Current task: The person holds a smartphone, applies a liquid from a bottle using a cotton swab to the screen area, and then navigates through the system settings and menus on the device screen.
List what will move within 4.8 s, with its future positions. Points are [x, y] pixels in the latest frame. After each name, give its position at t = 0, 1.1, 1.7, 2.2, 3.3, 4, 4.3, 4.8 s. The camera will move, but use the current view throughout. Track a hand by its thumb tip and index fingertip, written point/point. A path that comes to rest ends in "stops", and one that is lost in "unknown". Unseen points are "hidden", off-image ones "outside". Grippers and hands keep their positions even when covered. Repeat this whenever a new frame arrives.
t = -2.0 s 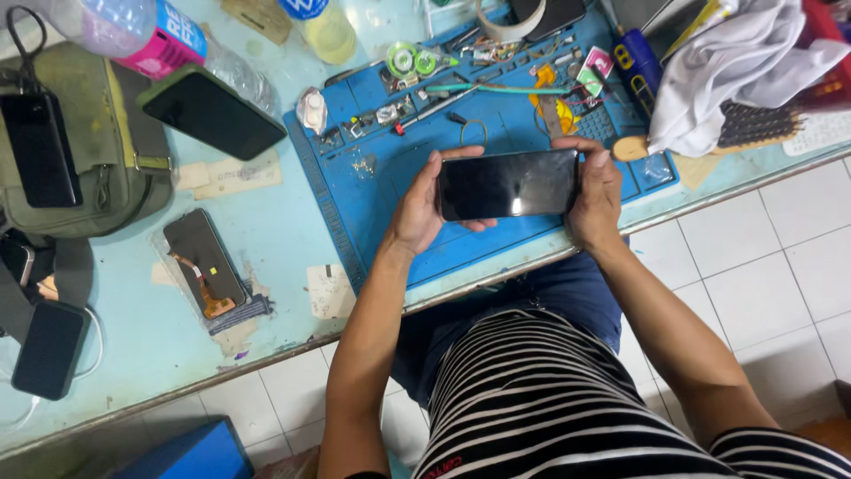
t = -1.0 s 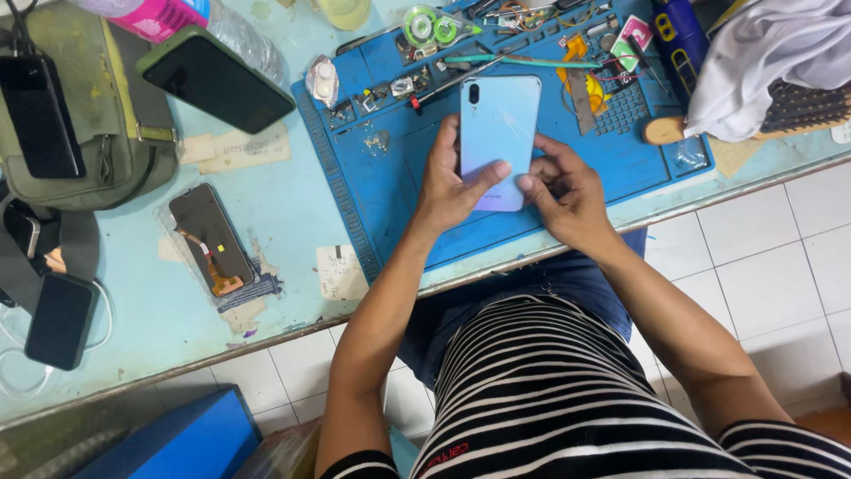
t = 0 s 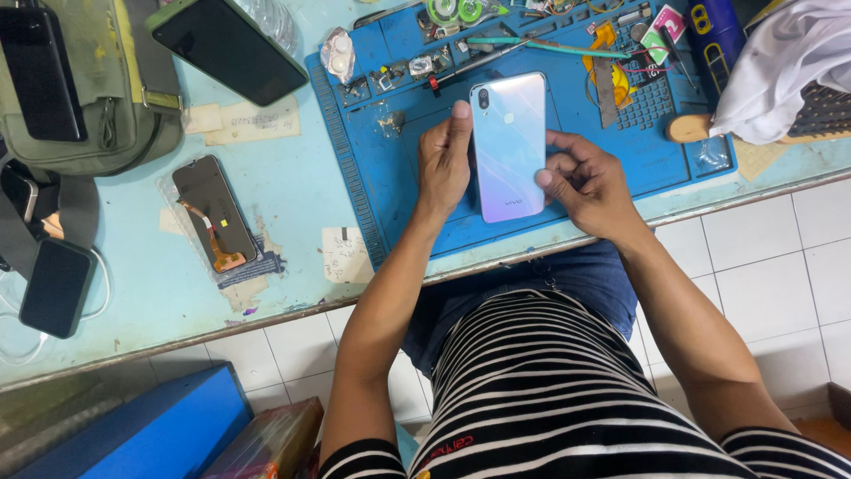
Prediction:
blue-purple Vivo smartphone: [509, 148] [507, 139] [502, 138] [473, 127] [472, 136] [481, 136] [485, 143] [490, 147]
blue electric rotary tool: [714, 43] [714, 43] [681, 29] [735, 54] [525, 240] [523, 235] [538, 210] [571, 173]
left hand: [461, 112]/[488, 145] [506, 129]/[506, 109] [499, 127]/[499, 108] [454, 106]/[489, 87] [435, 90]/[502, 109] [445, 93]/[514, 114] [461, 106]/[517, 123] [469, 110]/[525, 128]
right hand: [539, 176]/[538, 137] [564, 149]/[564, 126] [688, 60]/[704, 26] [741, 30]/outside [512, 256]/[512, 211] [509, 248]/[511, 204] [521, 222]/[527, 177] [548, 181]/[562, 136]

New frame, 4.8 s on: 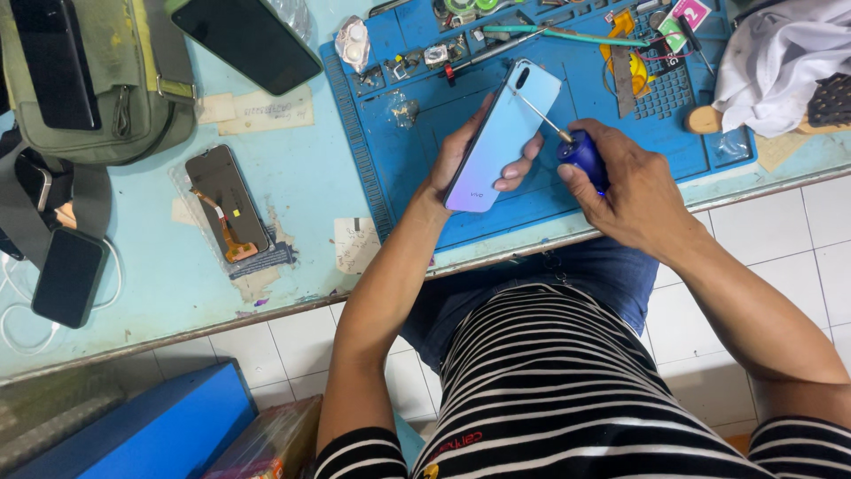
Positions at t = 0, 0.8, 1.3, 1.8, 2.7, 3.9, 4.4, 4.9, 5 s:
blue-purple Vivo smartphone: [503, 136] [509, 153] [507, 155] [509, 155] [492, 149] [472, 137] [477, 150] [467, 145] [463, 140]
blue electric rotary tool: [585, 161] [551, 186] [545, 187] [549, 186] [572, 206] [582, 210] [571, 228] [575, 251] [573, 254]
left hand: [483, 98]/[538, 116] [496, 145]/[533, 65] [492, 146]/[533, 74] [495, 148]/[539, 69] [474, 100]/[512, 67] [443, 87]/[483, 89] [462, 92]/[513, 91] [451, 87]/[498, 84] [438, 83]/[493, 74]
right hand: [561, 170]/[576, 125] [529, 193]/[540, 147] [525, 192]/[537, 150] [528, 189]/[542, 147] [560, 212]/[547, 143] [576, 190]/[561, 160] [553, 246]/[548, 203] [555, 268]/[546, 226] [553, 270]/[543, 228]

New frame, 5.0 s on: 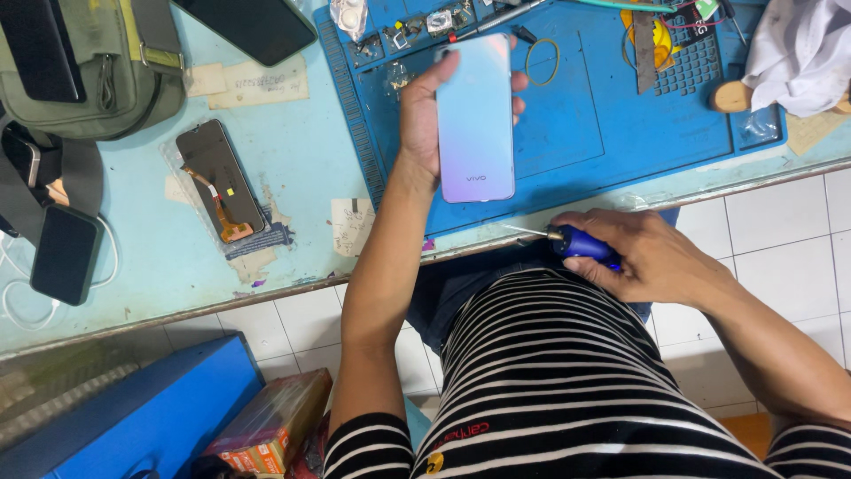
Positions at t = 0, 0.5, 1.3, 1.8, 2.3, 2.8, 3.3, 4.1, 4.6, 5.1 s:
blue-purple Vivo smartphone: [475, 120] [463, 103] [462, 103] [463, 104] [457, 105] [473, 110] [524, 112] [503, 113] [502, 116] [496, 111]
blue electric rotary tool: [588, 247] [576, 232] [566, 235] [565, 238] [611, 189] outside outside stops
white cloth: [802, 51] [802, 51] [802, 51] [802, 51] [802, 51] [802, 51] [802, 51] outside outside [717, 89]
left hand: [448, 54]/[510, 44] [396, 45]/[470, 17] [397, 49]/[465, 17] [401, 52]/[466, 19] [371, 56]/[464, 15] [423, 55]/[461, 52] [478, 51]/[511, 45] [450, 46]/[535, 52] [442, 42]/[534, 48] [439, 37]/[533, 42]
right hand: [565, 263]/[556, 217] [555, 238]/[562, 200] [545, 238]/[554, 202] [545, 238]/[556, 201] [582, 194]/[605, 150] [676, 19]/outside [548, 164]/[552, 160] [838, 80]/outside [796, 28]/outside [577, 156]/[577, 132]

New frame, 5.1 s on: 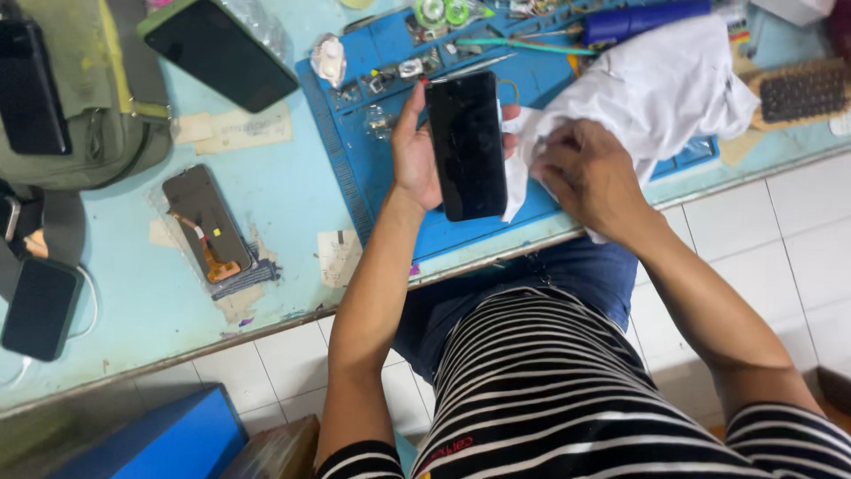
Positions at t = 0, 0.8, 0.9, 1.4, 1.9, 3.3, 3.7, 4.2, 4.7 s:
blue-purple Vivo smartphone: [467, 146] [470, 153] [465, 153] [440, 145] [459, 156] [459, 176] stops
white cloth: [638, 113] [688, 128] [693, 129] [687, 139] [642, 121] stops
yellow and white glue tube: hidden outside outside outside [778, 1] [458, 149] stops
left hand: [412, 87]/[492, 89] [423, 89]/[497, 100] [413, 88]/[487, 98] [380, 87]/[453, 73] [425, 95]/[428, 86] [475, 135]/[464, 122] [474, 138]/[466, 121] [478, 132]/[468, 116] [478, 140]/[469, 119]
right hand: [540, 181]/[538, 161] [561, 181]/[546, 139] [580, 175]/[573, 127] [588, 132]/[580, 112] outside [531, 146]/[531, 120] [524, 145]/[528, 117] [520, 144]/[531, 131] [540, 132]/[545, 131]

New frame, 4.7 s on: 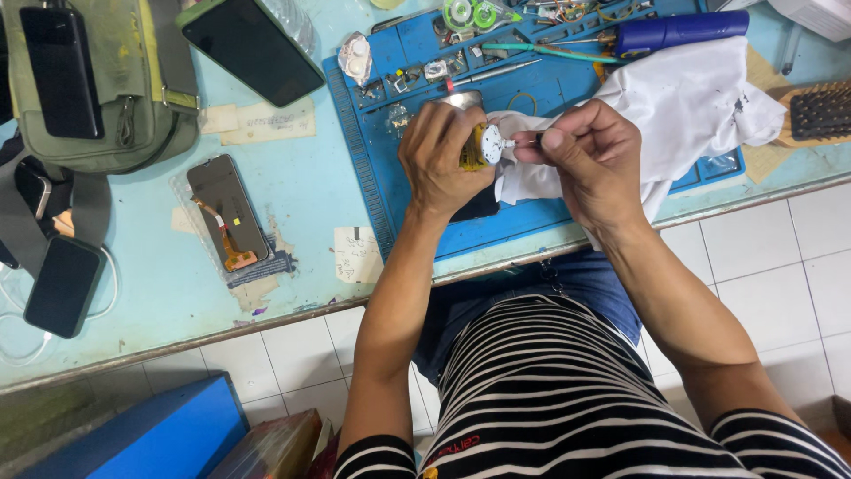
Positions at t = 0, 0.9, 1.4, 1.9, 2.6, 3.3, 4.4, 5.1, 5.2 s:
yellow and white glue tube: [476, 146] [482, 149] [488, 154] [496, 165] [499, 162] [498, 160] [507, 164] stops
small black tube cap: [535, 140] [529, 147] [525, 154] [531, 156] [540, 159] [541, 158] [534, 163] stops
left hand: [489, 139]/[481, 117] [497, 134]/[484, 118] [494, 154]/[496, 125] [512, 157]/[506, 132] [509, 168]/[507, 133] [503, 161]/[503, 129] [501, 161]/[509, 135] [502, 168]/[509, 135] [504, 169]/[511, 134]
right hand: [552, 133]/[558, 132] [537, 142]/[548, 138] [528, 159]/[532, 158] [527, 163]/[532, 176] [541, 168]/[542, 161] [538, 166]/[541, 151] [548, 180]/[543, 155] [542, 168]/[541, 154] [537, 164]/[538, 155]

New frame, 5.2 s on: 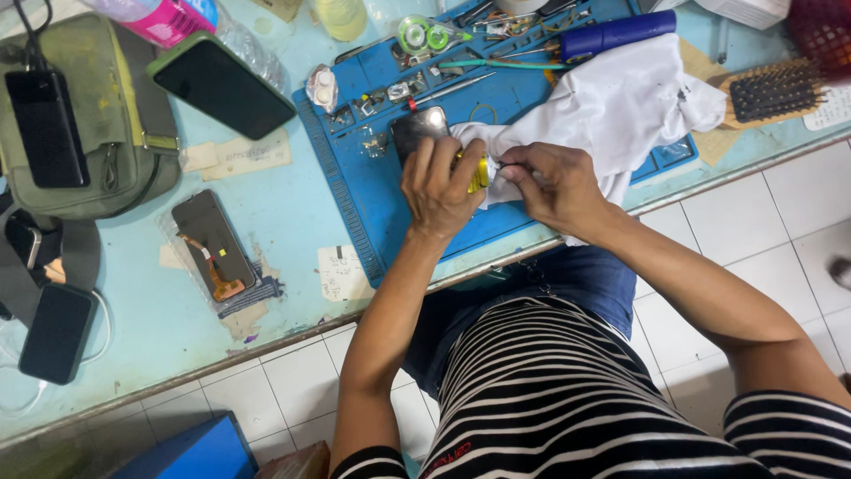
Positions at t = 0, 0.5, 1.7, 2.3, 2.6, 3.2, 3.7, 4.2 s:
yellow and white glue tube: [476, 173] [483, 194] [500, 234] [492, 243] [503, 223] [490, 228] [499, 150] [505, 20]
small black tube cap: [504, 166] [510, 192] hidden hidden hidden hidden hidden hidden
left hand: [479, 180]/[480, 147] [486, 206]/[479, 171] [487, 235]/[483, 216] [491, 255]/[485, 231] [489, 221]/[492, 193] [455, 249]/[473, 195] [475, 227]/[417, 174] [430, 183]/[394, 155]
right hand: [507, 172]/[507, 164] [536, 199]/[516, 175] [519, 226]/[516, 241] [520, 249]/[532, 242] [528, 210]/[537, 244] [534, 226]/[537, 236] [546, 155]/[539, 180] [479, 171]/[482, 146]

